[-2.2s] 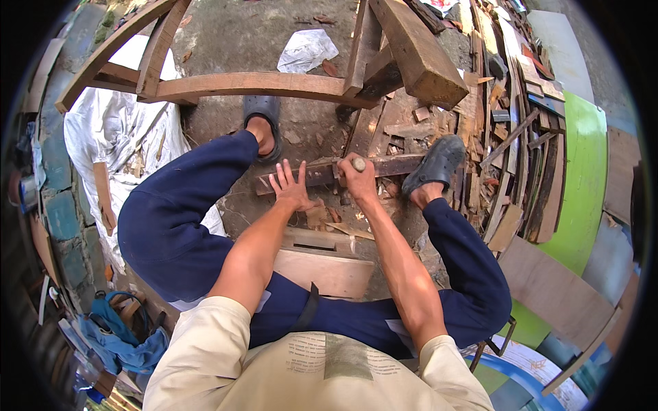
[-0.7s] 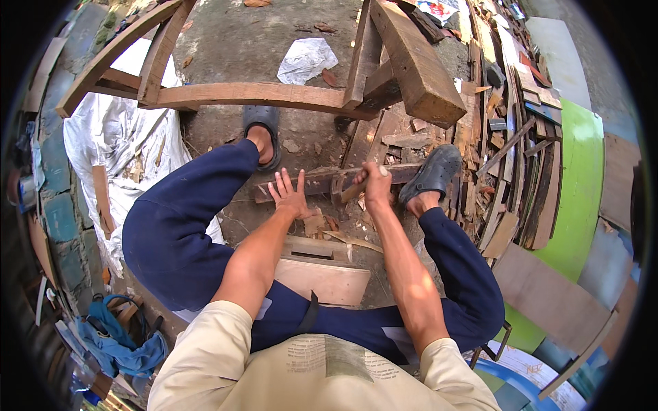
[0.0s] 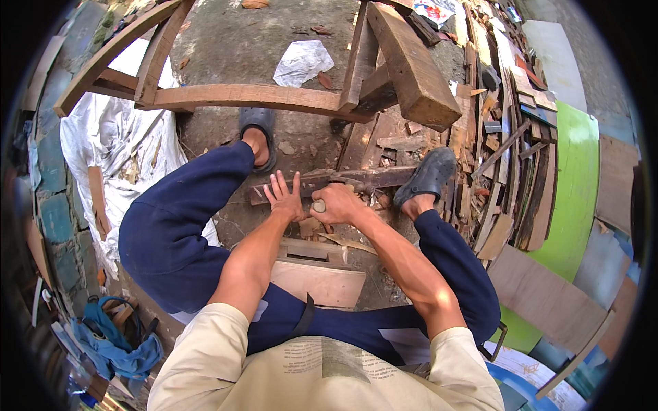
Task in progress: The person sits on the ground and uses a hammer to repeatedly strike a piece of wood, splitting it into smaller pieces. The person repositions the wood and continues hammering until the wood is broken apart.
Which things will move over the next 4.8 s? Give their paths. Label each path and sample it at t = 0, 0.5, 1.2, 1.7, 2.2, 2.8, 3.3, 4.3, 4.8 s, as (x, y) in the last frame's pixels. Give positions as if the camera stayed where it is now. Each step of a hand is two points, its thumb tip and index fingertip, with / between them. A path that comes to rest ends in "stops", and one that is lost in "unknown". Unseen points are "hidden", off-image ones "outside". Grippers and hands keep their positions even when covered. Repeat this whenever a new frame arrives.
claw hammer with wooden handle: (329, 197) (344, 197) (339, 186) (351, 180) (367, 190) (416, 199) (357, 215) (368, 225) (380, 215)
right hand: (313, 211)/(317, 202) (342, 217)/(341, 206) (339, 186)/(347, 173) (344, 183)/(349, 172) (356, 184)/(360, 173) (416, 195)/(411, 186) (360, 210)/(355, 208) (366, 220)/(373, 219) (367, 207)/(368, 216)

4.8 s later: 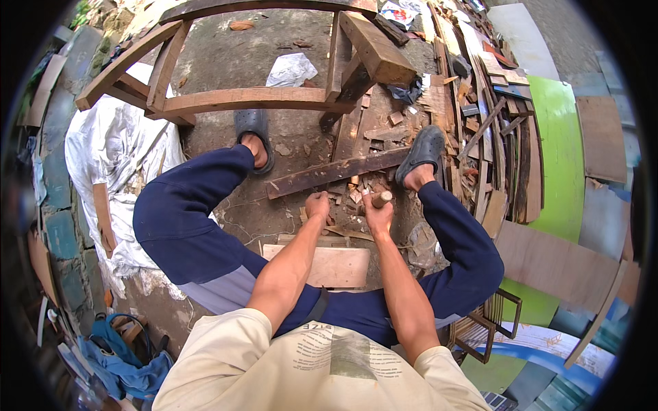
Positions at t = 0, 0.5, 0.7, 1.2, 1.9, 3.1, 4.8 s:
claw hammer with wooden handle: (378, 199) (363, 177) (349, 173) (338, 167) (339, 169) (329, 165) (337, 182)
dark wooden beam: (342, 170) (340, 170) (339, 171) (340, 170) hidden (340, 170) (361, 163)
left hand: (327, 192)/(327, 197) (303, 190)/(286, 172) stops
right hand: (365, 193)/(368, 202) (354, 163)/(353, 173) (341, 156)/(344, 169) (327, 143)/(332, 163) (334, 141)/(336, 163) (322, 135)/(324, 145) (327, 155)/(330, 168)

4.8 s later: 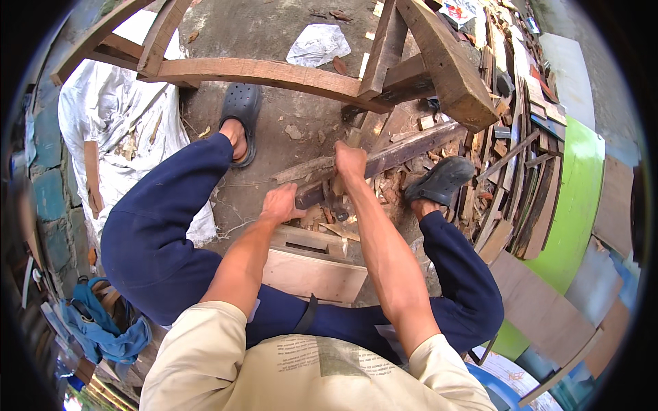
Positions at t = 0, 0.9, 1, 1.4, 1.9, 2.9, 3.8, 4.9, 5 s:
claw hammer with wooden handle: (343, 175) (341, 162) (341, 165) (345, 177) (331, 203) (347, 191) (337, 184) (362, 178) (366, 181)
dark wooden beam: (375, 163) (362, 155) (361, 154) (365, 160) (357, 167) (368, 164) (412, 159) stops
left hand: (304, 213)/(294, 190) (301, 207)/(290, 184) (301, 208)/(290, 185) (302, 204)/(293, 178) (309, 200)/(285, 175) (312, 203)/(286, 174) (239, 158)/(251, 159) (338, 146)/(322, 129) (305, 144)/(294, 125)
right hand: (338, 143)/(338, 157) (328, 130)/(335, 134) (329, 133)/(337, 139) (335, 181)/(343, 177) (330, 221)/(328, 208) (338, 197)/(341, 187) (334, 175)/(339, 174) (357, 167)/(359, 160) (359, 172)/(362, 166)

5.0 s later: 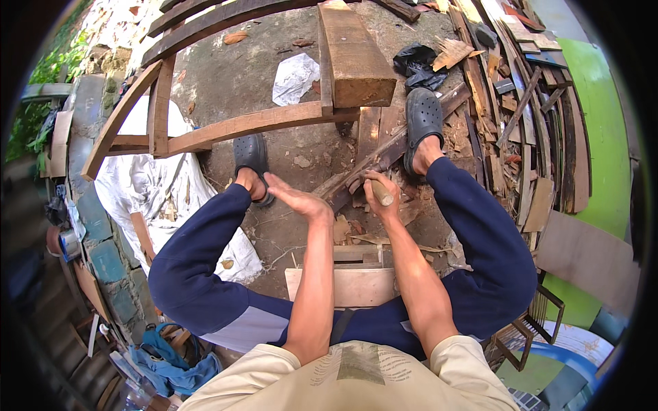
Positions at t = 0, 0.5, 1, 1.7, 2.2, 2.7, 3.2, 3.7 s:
claw hammer with wooden handle: (377, 188) (387, 181) (379, 190) (383, 183) (392, 178) (375, 180) (397, 180) (392, 179)
left hand: (295, 177)/(288, 162) (319, 181)/(307, 180) (347, 194)/(325, 189) (280, 178)/(279, 168) (333, 180)/(322, 178) (349, 190)/(336, 183) (389, 190)/(388, 168) (380, 192)/(384, 171)
right hand: (367, 182)/(368, 175) (376, 175)/(377, 170) (370, 182)/(373, 177) (375, 181)/(376, 177) (381, 174)/(381, 169) (374, 168)/(382, 174) (383, 176)/(386, 173) (389, 170)/(390, 170)

